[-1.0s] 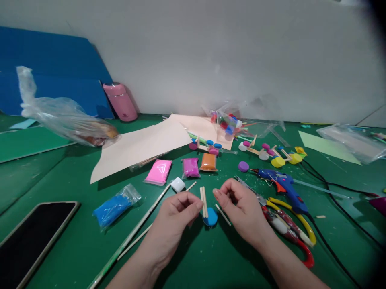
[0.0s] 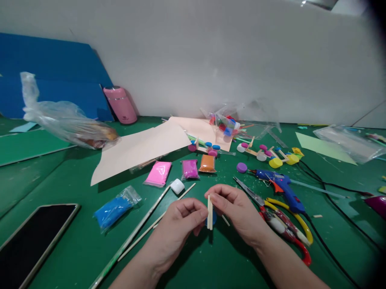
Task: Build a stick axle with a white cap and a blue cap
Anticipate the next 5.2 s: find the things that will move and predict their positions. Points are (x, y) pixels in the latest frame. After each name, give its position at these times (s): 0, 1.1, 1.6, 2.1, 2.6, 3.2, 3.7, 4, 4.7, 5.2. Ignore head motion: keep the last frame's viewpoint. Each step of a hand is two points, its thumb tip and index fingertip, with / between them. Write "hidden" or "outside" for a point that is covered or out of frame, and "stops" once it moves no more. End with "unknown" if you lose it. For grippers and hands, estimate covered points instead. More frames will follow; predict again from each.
pair of short wooden sticks glued together: (210, 213) (210, 211) (214, 209) (207, 207) (204, 203) (196, 196) (201, 201) (203, 203) (197, 199) (198, 200)
left hand: (210, 210)/(207, 222) (215, 215)/(215, 220) (207, 206)/(207, 202) (207, 206)/(208, 214) (202, 201)/(203, 208) (195, 194)/(193, 201) (202, 202)/(200, 207) (205, 202)/(203, 210) (198, 197)/(194, 206) (199, 197)/(195, 206)
right hand: (210, 195)/(208, 201) (209, 197)/(208, 202) (214, 193)/(209, 199) (210, 197)/(201, 193) (212, 195)/(205, 184) (254, 170)/(247, 191) (204, 206)/(204, 200) (210, 199)/(206, 208) (215, 195)/(212, 192) (246, 194)/(242, 193)

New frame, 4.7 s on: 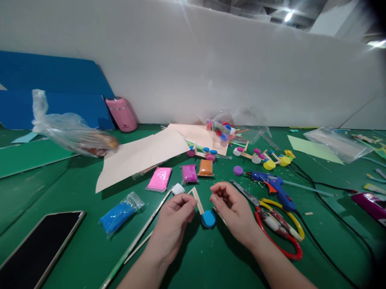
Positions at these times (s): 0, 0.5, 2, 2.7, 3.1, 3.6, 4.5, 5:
pair of short wooden sticks glued together: (198, 201) (199, 202) (201, 205) (204, 209) stops
blue hot glue gun: (273, 184) (273, 184) (260, 200) (257, 202) (257, 203) (257, 204) (260, 209) (259, 208)
left hand: (198, 199)/(195, 208) (199, 199)/(196, 208) (201, 203)/(196, 212) (204, 207)/(199, 215) stops
right hand: (213, 196)/(211, 194) (241, 195)/(239, 194) (266, 226)/(259, 217) (261, 228)/(251, 217) (260, 229)/(250, 216) (262, 230)/(254, 221) stops

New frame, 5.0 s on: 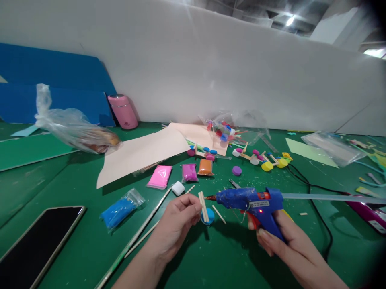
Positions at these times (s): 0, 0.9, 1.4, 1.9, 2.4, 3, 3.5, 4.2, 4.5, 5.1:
blue hot glue gun: (257, 206) (260, 212) (261, 215) (262, 218) (263, 220) (264, 221) (262, 212) (273, 184) (273, 187) (273, 187)
right hand: (261, 230)/(252, 221) (264, 238)/(254, 229) (264, 241)/(254, 235) (265, 244)/(254, 240) (266, 246)/(256, 241) (266, 248)/(257, 243) (264, 237)/(255, 226) (278, 192)/(280, 192) (254, 203)/(252, 198) (224, 205)/(224, 210)

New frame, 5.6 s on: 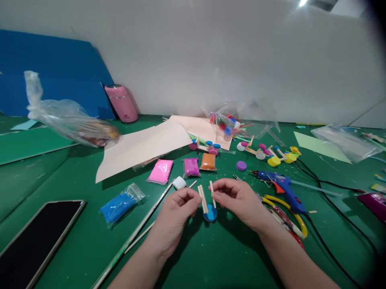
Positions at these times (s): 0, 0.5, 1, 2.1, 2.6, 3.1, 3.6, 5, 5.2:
pair of short wooden sticks glued together: (203, 199) (206, 203) (208, 204) (208, 205) (206, 203) (207, 204) (207, 204) (203, 198) (203, 198)
left hand: (202, 197)/(200, 206) (206, 201)/(203, 209) (207, 201)/(205, 209) (209, 201)/(206, 210) (207, 199)/(203, 208) (207, 201)/(203, 210) (207, 201)/(203, 210) (203, 196)/(199, 205) (204, 198)/(201, 205)
right hand: (211, 196)/(210, 194) (213, 203)/(205, 201) (212, 203)/(203, 202) (213, 202)/(203, 201) (212, 202)/(206, 208) (211, 203)/(209, 211) (212, 204)/(210, 210) (208, 203)/(208, 213) (207, 205)/(209, 217)

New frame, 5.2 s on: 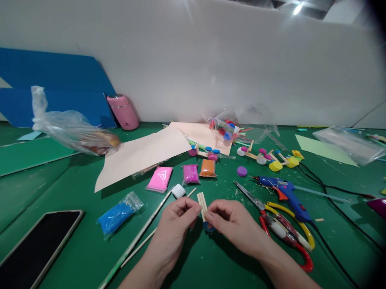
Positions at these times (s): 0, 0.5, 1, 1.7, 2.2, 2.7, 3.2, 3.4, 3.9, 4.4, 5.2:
pair of short wooden sticks glued together: (202, 207) (201, 214) (201, 217) (202, 219) (203, 220) (203, 216) (202, 218) (202, 218) (201, 215) stops
short wooden stick: (205, 206) (204, 212) (203, 216) (205, 218) (206, 219) (206, 214) (205, 217) (205, 217) (203, 212) stops
left hand: (203, 206)/(199, 214) (202, 202)/(204, 200) (203, 205)/(204, 211) (204, 207)/(205, 214) (204, 206)/(205, 211) (200, 203)/(208, 204) (200, 203)/(205, 206) (200, 204)/(204, 208) (196, 200)/(197, 210) (197, 199)/(198, 209) (197, 201)/(201, 201)
right hand: (205, 214)/(208, 227) (205, 220)/(207, 232) (202, 226)/(207, 233) (200, 232)/(211, 239) (200, 233)/(212, 240) (200, 229)/(207, 238) (201, 233)/(211, 241) (199, 234)/(209, 241) (216, 197)/(206, 216) (204, 216)/(210, 229) (204, 215)/(209, 228)

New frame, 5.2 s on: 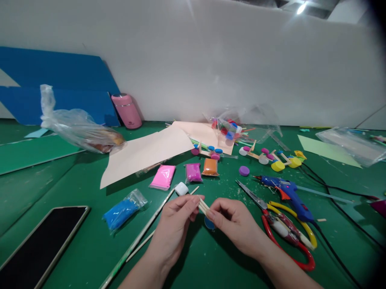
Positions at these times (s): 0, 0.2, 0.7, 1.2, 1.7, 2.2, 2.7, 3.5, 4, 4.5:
left hand: (201, 198)/(204, 198) (200, 198)/(205, 198) (199, 197)/(204, 198) (207, 204)/(209, 214) (210, 207)/(212, 222) (206, 203)/(201, 220) (203, 202)/(201, 217) (197, 193)/(204, 213) (195, 194)/(196, 205) (207, 208)/(212, 203)
right hand: (208, 212)/(212, 225) (208, 213)/(212, 224) (207, 212)/(211, 223) (206, 220)/(205, 225) (206, 230)/(214, 237) (210, 214)/(215, 231) (210, 214)/(203, 203) (212, 212)/(205, 205) (214, 208)/(209, 199) (216, 208)/(209, 200)

